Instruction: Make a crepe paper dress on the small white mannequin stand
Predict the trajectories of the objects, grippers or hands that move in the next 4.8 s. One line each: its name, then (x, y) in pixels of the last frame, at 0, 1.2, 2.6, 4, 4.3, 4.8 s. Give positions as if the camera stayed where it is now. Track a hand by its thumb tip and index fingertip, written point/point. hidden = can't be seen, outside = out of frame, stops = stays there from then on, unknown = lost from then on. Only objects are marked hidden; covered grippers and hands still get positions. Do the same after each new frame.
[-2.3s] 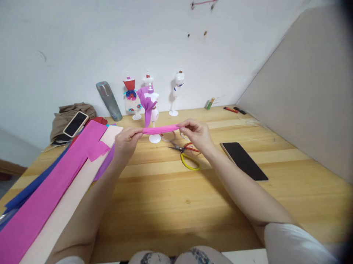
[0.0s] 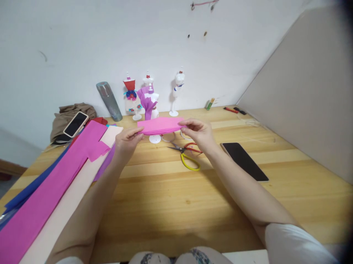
pleated pink crepe paper piece: (160, 125) (160, 128) (161, 129) (162, 132) (162, 132) (161, 134)

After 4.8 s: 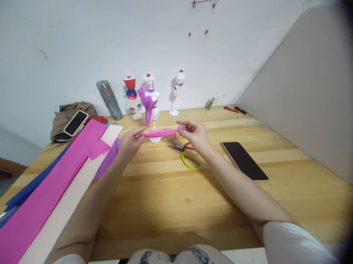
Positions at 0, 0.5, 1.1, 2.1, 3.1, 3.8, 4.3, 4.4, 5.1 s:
pleated pink crepe paper piece: (161, 133) (158, 139) (158, 140) (157, 142) (158, 146) (154, 139) (158, 142) stops
left hand: (145, 136)/(146, 129) (143, 143)/(148, 139) (148, 144)/(146, 142) (153, 144)/(145, 144) (155, 148)/(150, 149) (159, 145)/(156, 143) (160, 143)/(155, 145) (160, 143)/(155, 145) (162, 146)/(159, 143)
right hand: (178, 131)/(176, 124) (173, 138)/(167, 132) (172, 138)/(167, 133) (173, 142)/(167, 139) (165, 148)/(166, 152) (163, 145)/(163, 147) (164, 145)/(159, 142) (164, 146)/(159, 142) (162, 147)/(161, 148)

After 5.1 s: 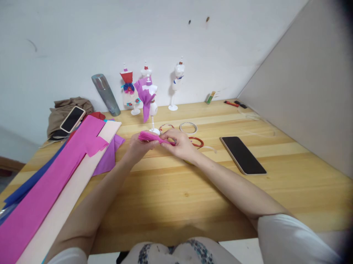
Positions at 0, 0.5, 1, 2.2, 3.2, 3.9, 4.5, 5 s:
pleated pink crepe paper piece: (155, 138) (154, 140) (153, 138) (154, 131) (162, 120) (156, 128) (152, 127) (160, 129)
left hand: (161, 142)/(158, 138) (163, 147)/(159, 142) (157, 140)/(153, 142) (162, 142)/(158, 146) (149, 128)/(149, 133) (164, 145)/(162, 154) (160, 138)/(158, 140) (158, 140)/(157, 142)
right hand: (160, 142)/(160, 143) (161, 143)/(161, 146) (161, 145)/(158, 147) (153, 155)/(154, 154) (155, 148)/(155, 148) (162, 154)/(157, 159) (159, 153)/(159, 154) (161, 139)/(163, 140)

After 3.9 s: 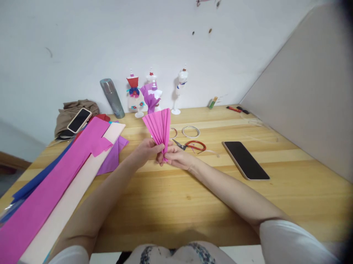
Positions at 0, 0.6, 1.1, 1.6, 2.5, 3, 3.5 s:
pleated pink crepe paper piece: (160, 130) (156, 129) (164, 131) (165, 131) (165, 117) (165, 112) (170, 112)
left hand: (168, 146)/(165, 156) (164, 140)/(161, 142) (162, 142)/(160, 144) (163, 141)/(163, 142) (165, 126)/(167, 127) (167, 119)/(168, 121) (167, 139)/(163, 136)
right hand: (166, 156)/(160, 160) (163, 155)/(162, 156) (164, 141)/(166, 142) (163, 141)/(164, 140) (166, 127)/(164, 125) (164, 120)/(165, 118) (166, 115)/(168, 115)

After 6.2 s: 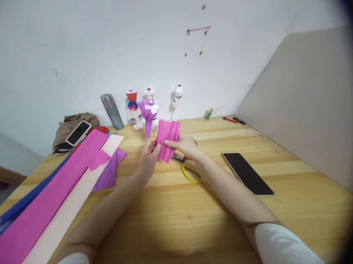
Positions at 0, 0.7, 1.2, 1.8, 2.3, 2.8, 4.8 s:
pleated pink crepe paper piece: (168, 138) (168, 136) (172, 124) (168, 122) (165, 123) (160, 122) (162, 121)
left hand: (162, 144)/(161, 139) (162, 144)/(163, 144) (148, 126)/(138, 114) (154, 124)/(140, 100) (154, 119)/(146, 104) (154, 117)/(152, 116) unknown
right hand: (162, 143)/(163, 139) (159, 142)/(163, 140) (168, 128)/(170, 124) (162, 126)/(163, 125) (161, 126)/(161, 122) (160, 125)/(160, 123) (157, 121)/(160, 121)

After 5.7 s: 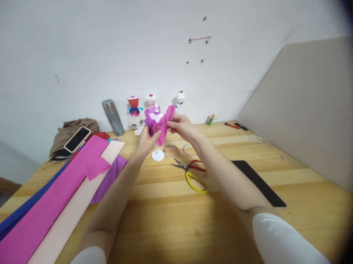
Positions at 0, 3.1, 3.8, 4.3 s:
right hand: (165, 125)/(166, 123) (161, 131)/(159, 128) (159, 135)/(157, 128) (158, 134)/(156, 127)

